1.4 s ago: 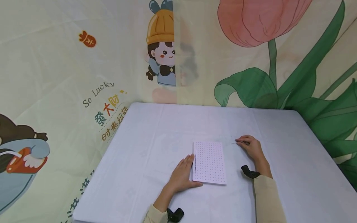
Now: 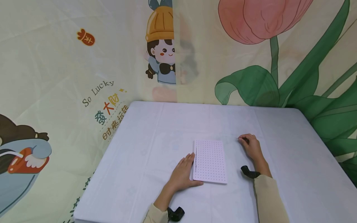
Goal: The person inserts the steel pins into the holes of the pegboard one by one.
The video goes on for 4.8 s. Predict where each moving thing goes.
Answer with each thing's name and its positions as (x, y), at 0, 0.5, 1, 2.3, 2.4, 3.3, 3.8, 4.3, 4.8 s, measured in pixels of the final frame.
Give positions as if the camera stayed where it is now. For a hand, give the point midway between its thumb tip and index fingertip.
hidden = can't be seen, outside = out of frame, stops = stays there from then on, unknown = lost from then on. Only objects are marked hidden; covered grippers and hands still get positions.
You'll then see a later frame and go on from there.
thin steel pin: (238, 139) (240, 136) hidden (240, 137) (238, 137) (197, 145) (196, 150) stops
right hand: (239, 138) (242, 135) (245, 134) (241, 133) (239, 132) (197, 142) (195, 146) stops

